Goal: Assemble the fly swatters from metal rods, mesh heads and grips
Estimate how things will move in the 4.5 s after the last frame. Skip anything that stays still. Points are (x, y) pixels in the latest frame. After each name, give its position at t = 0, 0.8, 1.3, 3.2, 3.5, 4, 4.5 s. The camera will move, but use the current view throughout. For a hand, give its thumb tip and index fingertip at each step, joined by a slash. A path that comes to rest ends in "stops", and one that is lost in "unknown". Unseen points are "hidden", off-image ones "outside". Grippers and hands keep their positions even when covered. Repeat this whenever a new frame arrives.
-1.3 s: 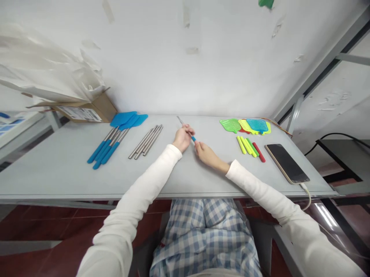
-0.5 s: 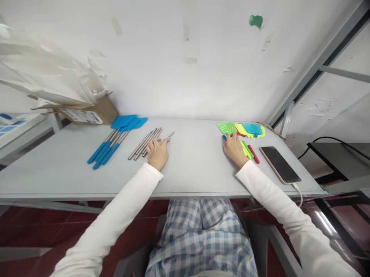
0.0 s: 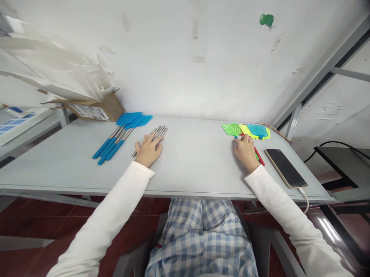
blue grip: (237, 140) (242, 139) (244, 143) stops
blue mesh swatter head: (145, 120) (145, 120) hidden (214, 125) stops
metal rod: (128, 134) (128, 134) hidden (208, 143) (207, 140) (211, 142) (206, 137)
blue grip: (115, 150) (115, 150) hidden (203, 159) (200, 157) (206, 163) (198, 162)
left hand: (160, 145)/(163, 138) (134, 139)/(132, 134) unknown
right hand: (239, 145)/(235, 140) (244, 141)/(241, 138) (242, 142)/(239, 141) (217, 120)/(217, 128) (220, 118)/(216, 127) (223, 119)/(216, 127) unknown

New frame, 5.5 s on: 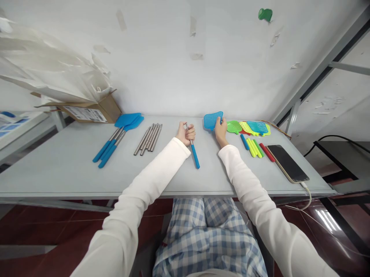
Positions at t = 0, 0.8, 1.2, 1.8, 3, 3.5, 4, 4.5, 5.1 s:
blue mesh swatter head: (213, 121) (244, 122) (258, 123) (254, 127) (249, 127) stops
metal rod: (188, 134) (190, 136) (192, 136) (192, 137) (188, 129) (182, 130) (175, 132) (169, 135) (161, 136)
blue grip: (195, 156) (197, 157) (198, 156) (198, 156) (201, 137) (193, 144) (223, 136) (236, 138) (243, 139)
left hand: (189, 121)/(187, 128) (191, 126)/(189, 128) (192, 126)/(190, 128) (193, 126)/(190, 128) (183, 117)/(184, 126) (182, 119)/(175, 125) unknown

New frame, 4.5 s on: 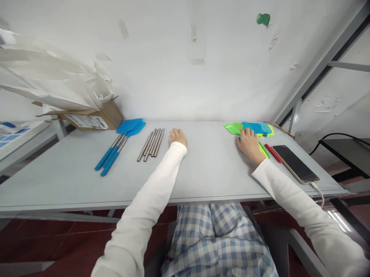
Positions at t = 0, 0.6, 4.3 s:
metal rod: (172, 139) (163, 141) (165, 142)
blue grip: (240, 139) (247, 140) (251, 149)
blue mesh swatter head: (127, 125) (127, 125) (226, 124)
metal rod: (116, 141) (116, 141) (217, 147)
blue grip: (103, 158) (103, 158) (208, 169)
left hand: (181, 139)/(182, 133) (171, 134)/(173, 131) (221, 137)/(221, 140)
right hand: (239, 138)/(241, 133) (246, 140)/(248, 140) unknown

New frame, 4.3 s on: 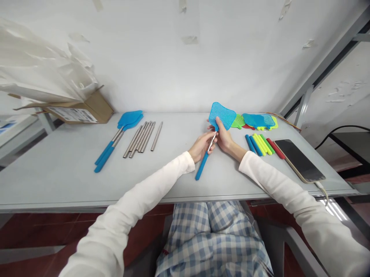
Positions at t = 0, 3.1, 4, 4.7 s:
blue mesh swatter head: (221, 116) (268, 120) stops
metal rod: (212, 142) (186, 136) (175, 131) (180, 127)
blue grip: (202, 166) (194, 162) (195, 141) (195, 148)
left hand: (217, 131)/(218, 134) (185, 122)/(186, 129) (176, 119)/(173, 130) (182, 109)/(182, 123)

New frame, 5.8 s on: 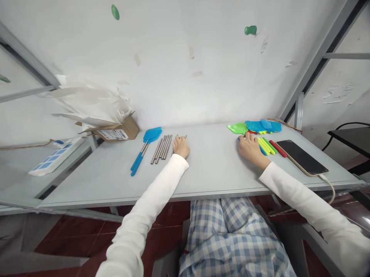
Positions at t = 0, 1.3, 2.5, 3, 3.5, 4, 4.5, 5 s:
metal rod: (180, 138) (173, 144) stops
blue grip: (240, 139) hidden (253, 144) stops
blue mesh swatter head: (151, 134) (153, 132) (231, 127) (246, 119) (257, 113) (250, 127) stops
metal rod: (143, 147) (144, 146) (227, 146) (230, 144) (208, 139) (199, 140) (197, 140) (194, 138)
blue grip: (136, 161) (135, 163) (221, 167) (225, 172) (211, 158) (207, 155) (207, 153) (204, 146)
left hand: (184, 148)/(185, 140) (149, 146)/(144, 141) (231, 136)/(230, 143) (235, 136)/(235, 147) (206, 131)/(206, 136) (199, 132)/(196, 137) (195, 131)/(193, 137) (193, 129)/(190, 137)
right hand: (245, 144)/(243, 140) (246, 140)/(244, 135) (230, 126)/(233, 137) unknown

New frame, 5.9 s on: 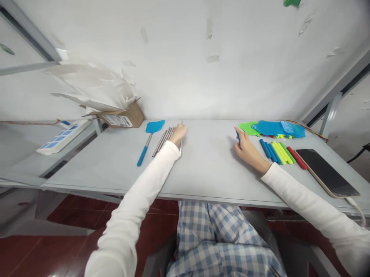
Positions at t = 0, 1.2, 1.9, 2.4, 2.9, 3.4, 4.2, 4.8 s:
blue grip: (239, 138) (255, 140) (265, 149) stops
blue mesh swatter head: (155, 126) (155, 126) (178, 108) (251, 125) (248, 123) (284, 102) (268, 127) (264, 134)
metal rod: (149, 140) (149, 140) (163, 125) (242, 152) (237, 149) (226, 166) (189, 151) (191, 138)
blue grip: (142, 156) (142, 156) (152, 136) (236, 179) (229, 174) (216, 206) (205, 180) (207, 159)
right hand: (237, 144)/(236, 128) (258, 141)/(251, 140) (241, 142)/(236, 142) (252, 125)/(235, 134) (253, 118)/(244, 128) (287, 95)/(275, 107) (270, 126)/(271, 127) (201, 154)/(206, 163)

